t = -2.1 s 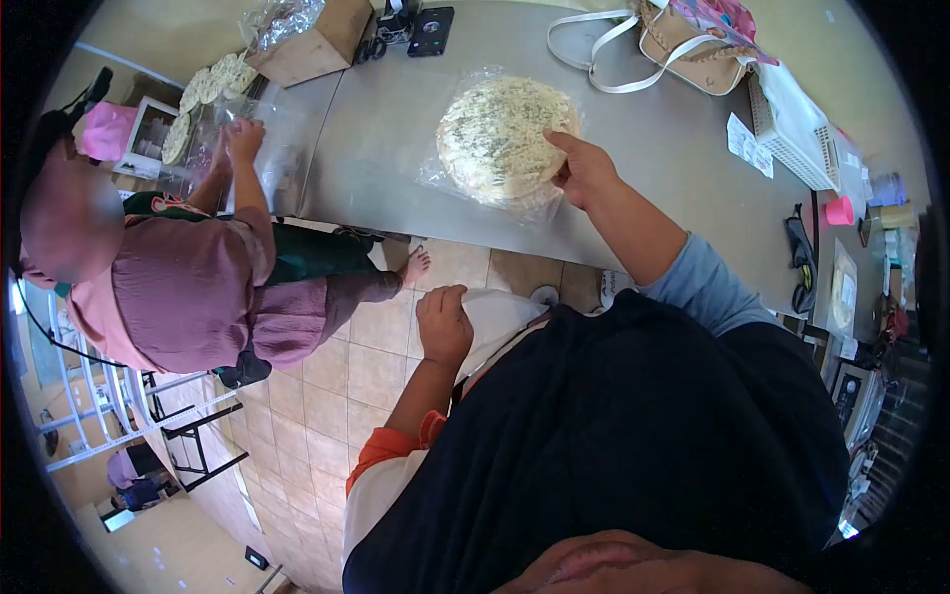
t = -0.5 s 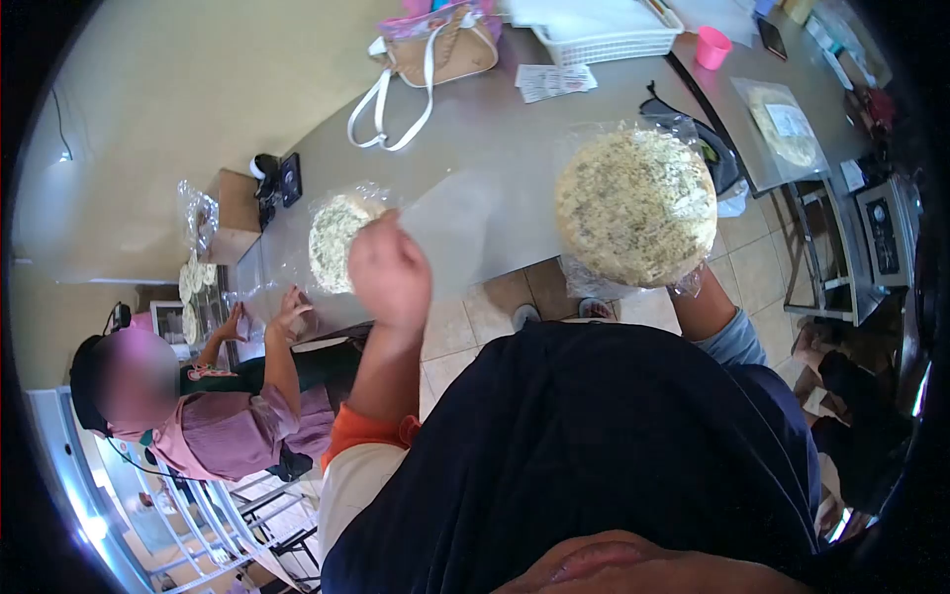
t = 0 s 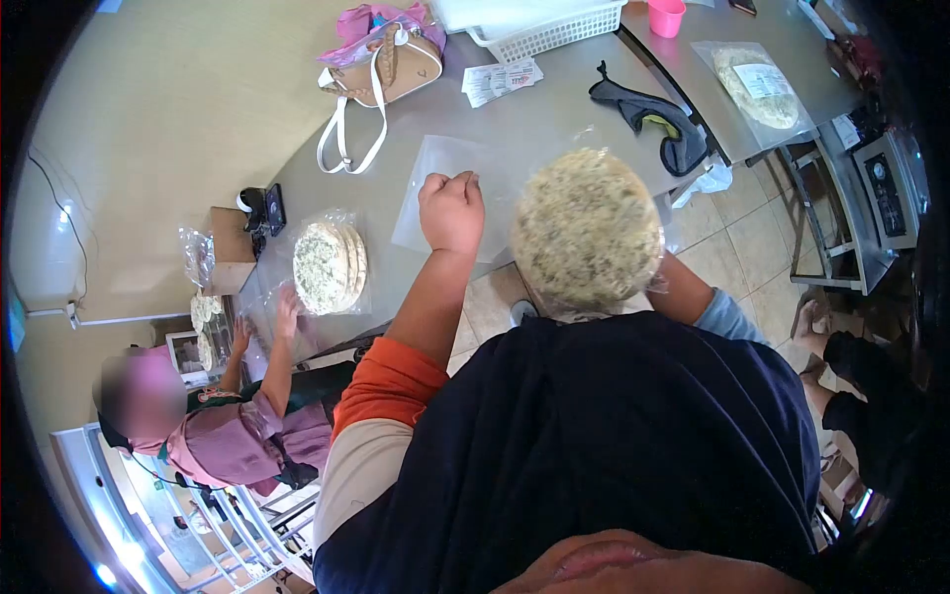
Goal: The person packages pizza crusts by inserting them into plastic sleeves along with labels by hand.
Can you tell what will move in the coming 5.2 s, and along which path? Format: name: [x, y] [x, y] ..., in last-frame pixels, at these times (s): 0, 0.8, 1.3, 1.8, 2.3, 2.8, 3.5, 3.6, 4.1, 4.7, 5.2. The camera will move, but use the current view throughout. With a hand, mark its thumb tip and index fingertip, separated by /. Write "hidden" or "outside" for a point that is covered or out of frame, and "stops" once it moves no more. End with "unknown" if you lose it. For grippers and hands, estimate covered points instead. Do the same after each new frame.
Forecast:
wrapped herb-topped pizza crust: hidden hidden [514, 245] [504, 232] [500, 225] [506, 207] [463, 205] stops
clear plastic sleeve: [453, 193] [446, 175] [457, 174] [448, 172] [446, 212] [472, 205] [456, 208] [458, 208] stops
left hand: [475, 179]/[471, 177] [474, 211]/[469, 203] [452, 245]/[434, 231] [429, 244]/[428, 254] [482, 290]/[476, 299] [493, 278]/[487, 288] [471, 291]/[462, 304] [448, 281]/[444, 296] [418, 260]/[415, 269] stops

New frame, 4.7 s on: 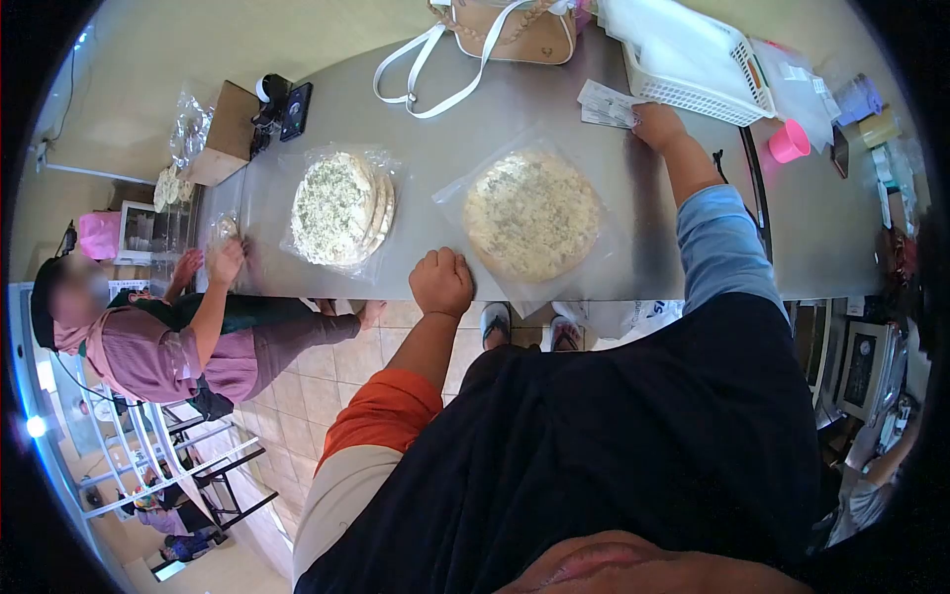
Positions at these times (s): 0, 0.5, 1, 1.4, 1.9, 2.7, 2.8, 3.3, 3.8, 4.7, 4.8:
white printed paper label: [615, 107] [623, 108] [680, 273] [601, 329] [585, 325] [574, 243] [570, 249] [568, 253] [558, 241] [547, 216] [532, 205]
right hand: [640, 124]/[635, 112] [653, 116]/[651, 109] [696, 273]/[711, 230] [606, 318]/[597, 296] [588, 309]/[577, 293] [597, 238]/[586, 231] [594, 245]/[583, 240] [586, 241]/[583, 234] [577, 238]/[574, 232] [565, 279]/[567, 238] [556, 269]/[552, 227]

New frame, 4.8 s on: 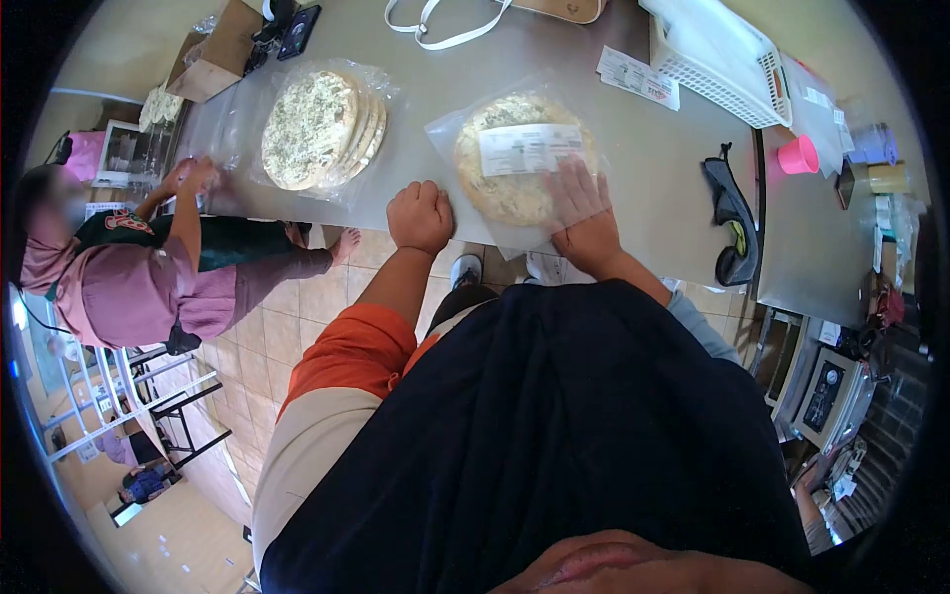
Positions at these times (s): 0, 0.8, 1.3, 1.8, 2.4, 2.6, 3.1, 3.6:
wrapped herb-topped pizza crust: [524, 157] [524, 157] [558, 182] [591, 195] [834, 278] [818, 265] stops
clear plastic sleeve: [521, 160] [522, 164] [560, 192] [608, 204] [834, 280] [819, 263] stops
white printed paper label: [531, 148] [515, 137] [541, 170] [570, 185] [791, 237] [822, 249] stops
left hand: [443, 194]/[435, 198] [469, 211]/[462, 229] [567, 265]/[564, 272] [483, 179]/[473, 172] [499, 179]/[483, 175] [497, 178]/[481, 173] [497, 177]/[487, 171] [492, 176]/[479, 175]
right hand: [546, 219]/[549, 175] [550, 244]/[544, 271] [600, 228]/[584, 244] [631, 264]/[616, 280] [874, 318]/[865, 317] [803, 307]/[795, 314] [710, 53]/[722, 58] [725, 36]/[724, 33]

